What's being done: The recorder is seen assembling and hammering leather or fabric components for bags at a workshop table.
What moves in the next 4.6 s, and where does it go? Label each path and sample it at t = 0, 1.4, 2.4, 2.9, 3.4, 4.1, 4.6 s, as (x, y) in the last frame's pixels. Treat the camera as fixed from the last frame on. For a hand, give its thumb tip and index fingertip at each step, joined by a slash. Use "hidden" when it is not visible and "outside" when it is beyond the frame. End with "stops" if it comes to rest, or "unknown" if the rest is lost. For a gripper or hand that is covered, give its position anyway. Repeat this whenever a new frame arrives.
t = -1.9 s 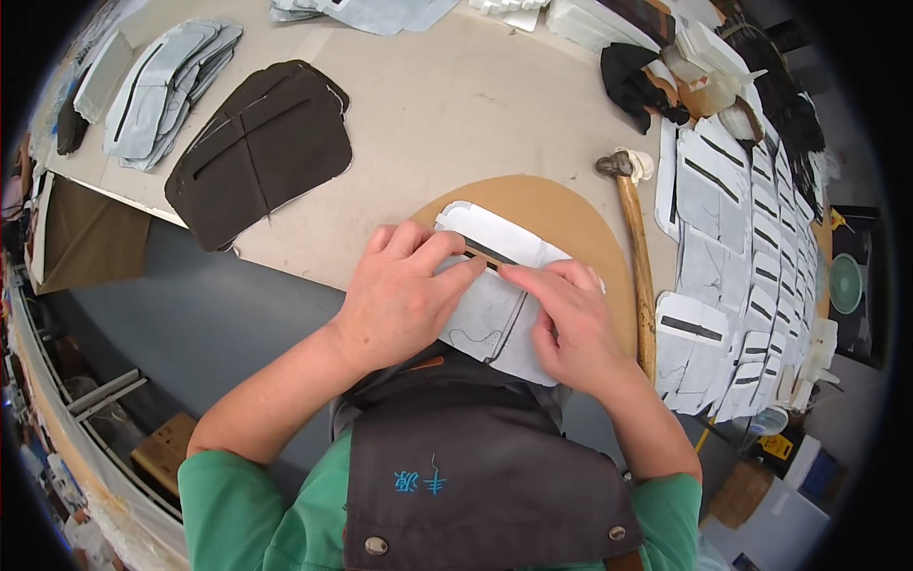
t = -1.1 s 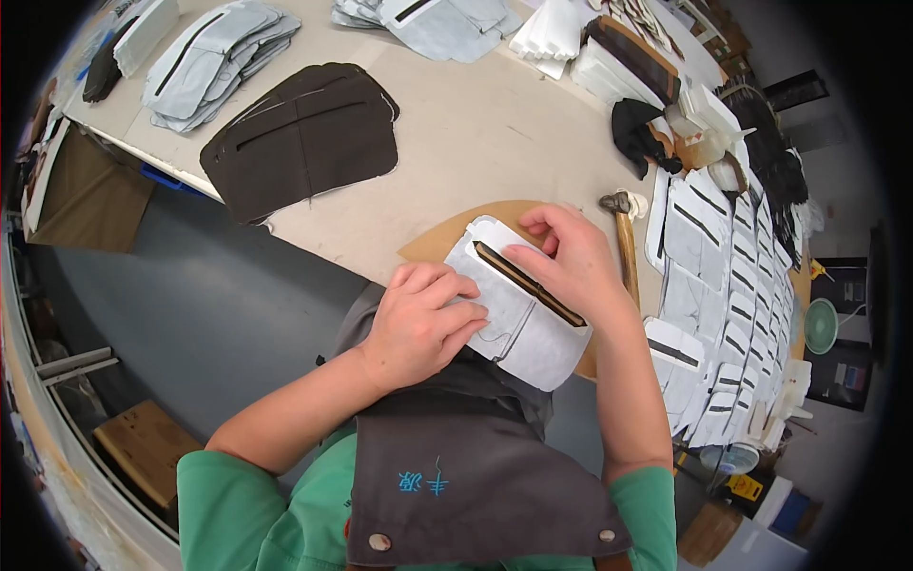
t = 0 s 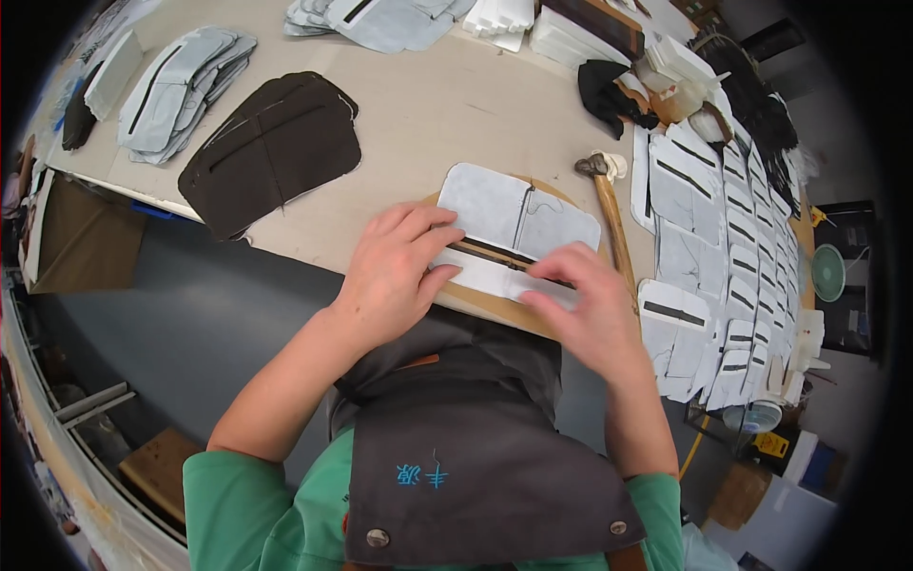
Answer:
left hand: (448, 268)/(457, 236) (466, 284)/(487, 254) (477, 292)/(491, 275) (491, 306)/(506, 292) (486, 307)/(507, 288) (487, 309)/(505, 290) (490, 306)/(498, 273)
right hand: (528, 293)/(545, 272) (514, 295)/(520, 276) (523, 300)/(503, 278) (519, 298)/(523, 277) (522, 282)/(526, 281) stops

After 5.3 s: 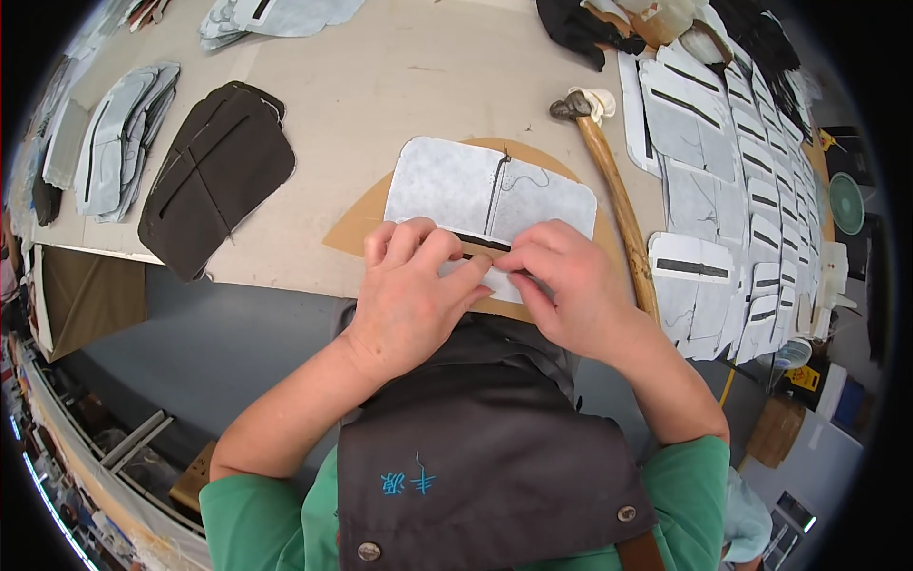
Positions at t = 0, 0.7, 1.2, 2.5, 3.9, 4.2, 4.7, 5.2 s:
left hand: (472, 295)/(485, 263) (464, 295)/(479, 268) (464, 291)/(473, 262) (428, 281)/(408, 235) (454, 293)/(460, 270) (459, 287)/(473, 262) (447, 290)/(478, 260) (448, 289)/(475, 263)
right hand: (521, 281)/(509, 266) (565, 297)/(550, 284) (562, 286)/(552, 258) (475, 281)/(419, 237) (510, 280)/(489, 243) (510, 286)/(484, 250) (512, 285)/(493, 248) (553, 299)/(544, 268)

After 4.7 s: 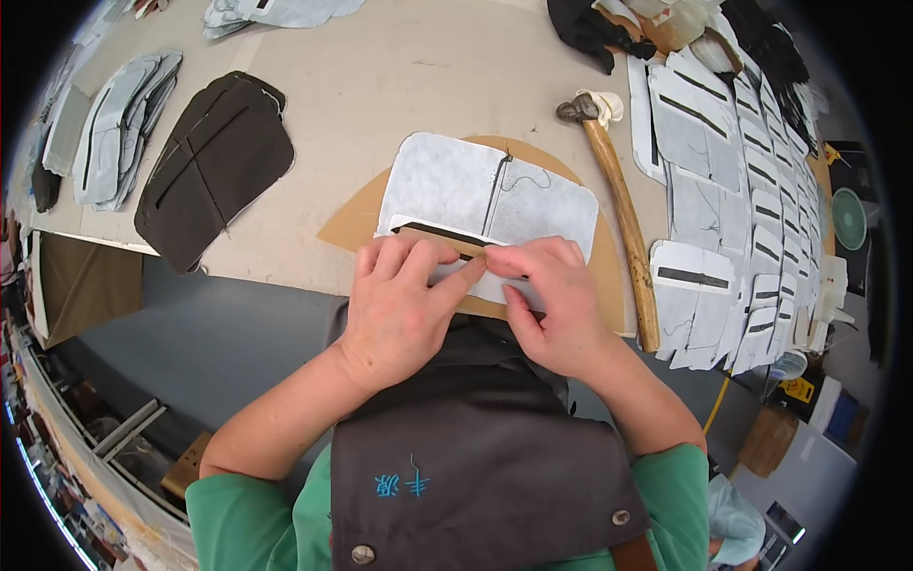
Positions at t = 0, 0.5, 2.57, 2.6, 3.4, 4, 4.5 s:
slotted bag panel, dark brown with white backing: (486, 224) (490, 224) (493, 201) (493, 200) (482, 207) (482, 204) (473, 206)
wooden-handled hammer with wrapped head: (622, 207) (622, 207) (580, 273) (581, 272) (638, 313) (549, 283) (461, 265)
left hand: (445, 291)/(478, 262) (446, 289)/(475, 264) (483, 229)/(478, 224) (483, 228)/(478, 224) (423, 224)/(430, 208) (418, 229)/(423, 216) (401, 246)/(391, 196)
right hand: (511, 287)/(494, 250) (552, 303)/(544, 272) (601, 310)/(595, 334) (601, 311)/(595, 336) (631, 339)/(610, 346) (586, 311)/(592, 323) (548, 302)/(557, 308)

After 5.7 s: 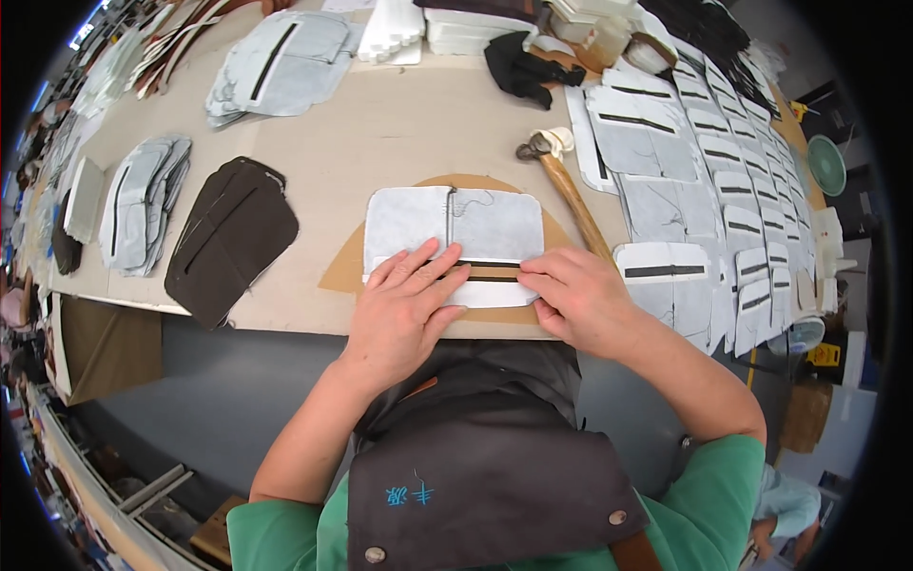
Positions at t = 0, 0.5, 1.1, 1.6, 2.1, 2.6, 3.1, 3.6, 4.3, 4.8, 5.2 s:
slotted bag panel, dark brown with white backing: (454, 246) (457, 269) (439, 281) (456, 280) (238, 251) (228, 236) (212, 243) stops
tan semicircular cardboard mat: (349, 264) (349, 264) (349, 264) (349, 264) (349, 264) (349, 264) (476, 255) (488, 254) (469, 255) stops
left hand: (453, 308)/(464, 269) (365, 268)/(364, 256) (358, 235)/(377, 252) (389, 241)/(387, 247) (237, 232)/(212, 211) (212, 204)/(199, 209) (448, 303)/(461, 257) (451, 303)/(462, 255) (441, 303)/(453, 256) (452, 298)/(453, 234) (446, 299)/(455, 251)
right hand: (542, 302)/(526, 283) (547, 204)/(552, 203) (518, 233)/(520, 222) (532, 225)/(534, 200) (517, 232)/(516, 224) (514, 230)/(511, 223) (601, 216)/(612, 193) (595, 282)/(597, 261) (528, 302)/(534, 293) (546, 295)/(553, 294) (564, 283)/(571, 280)

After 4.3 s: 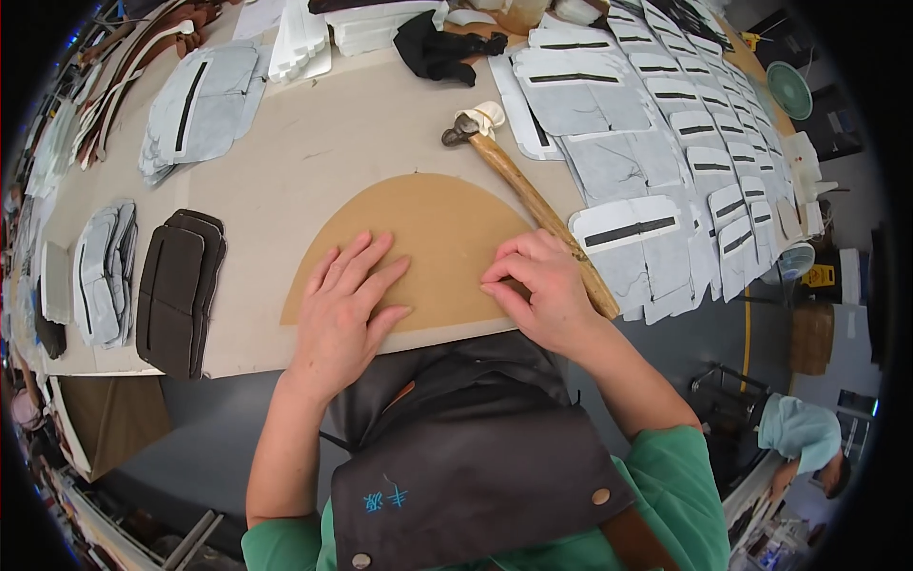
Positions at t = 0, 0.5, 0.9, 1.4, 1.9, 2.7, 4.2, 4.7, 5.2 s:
tan semicircular cardboard mat: (417, 257) (407, 258) (415, 263) (434, 262) (408, 228) (384, 177) (377, 146) stops
left hand: (399, 311)/(401, 261) (409, 304)/(395, 239) (404, 306)/(402, 256) (396, 300)/(402, 259) (387, 262)/(386, 222) (377, 204)/(380, 169) (421, 302)/(420, 235) (462, 369)/(467, 296) (375, 289)/(393, 270)
right hand: (489, 291)/(492, 282) (506, 281)/(513, 279) (524, 263)/(531, 260) (514, 314)/(509, 276) (476, 288)/(468, 231) (439, 326)/(409, 288) (656, 228)/(660, 206) (611, 311)/(607, 261) (645, 261)/(640, 253)

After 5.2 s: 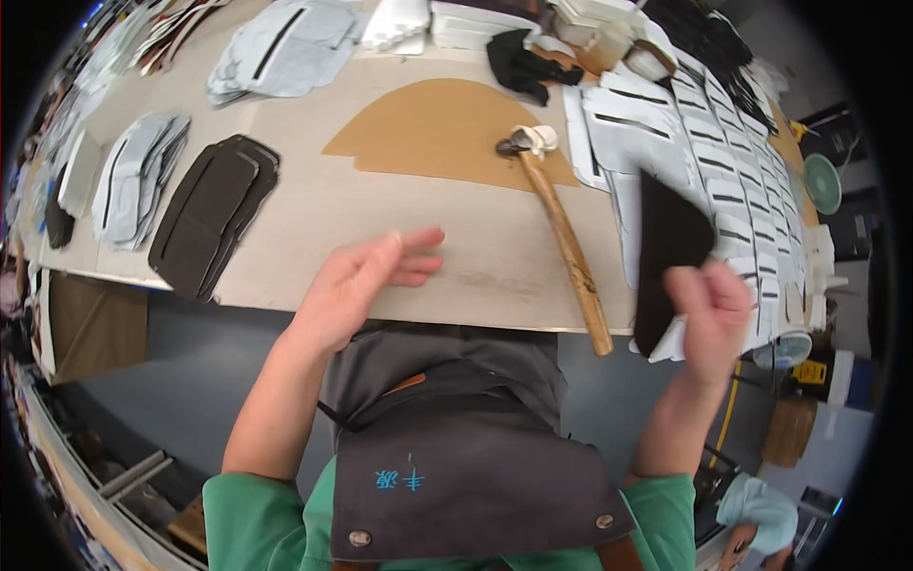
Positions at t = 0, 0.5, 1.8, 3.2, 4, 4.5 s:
second slotted bag panel, dark brown with white backing: (671, 264) (436, 295) (430, 284) (425, 287) (424, 288) (436, 286)
left hand: (417, 258)/(433, 248) (391, 281)/(397, 241) (486, 305)/(482, 291) (473, 299)/(475, 292) (463, 300)/(464, 291) (473, 280)/(466, 265)
right hand: (665, 288)/(661, 280) (475, 259)/(466, 226) (433, 223)/(443, 205) (517, 286)/(511, 289) (537, 298)/(516, 298) (480, 286)/(460, 260)

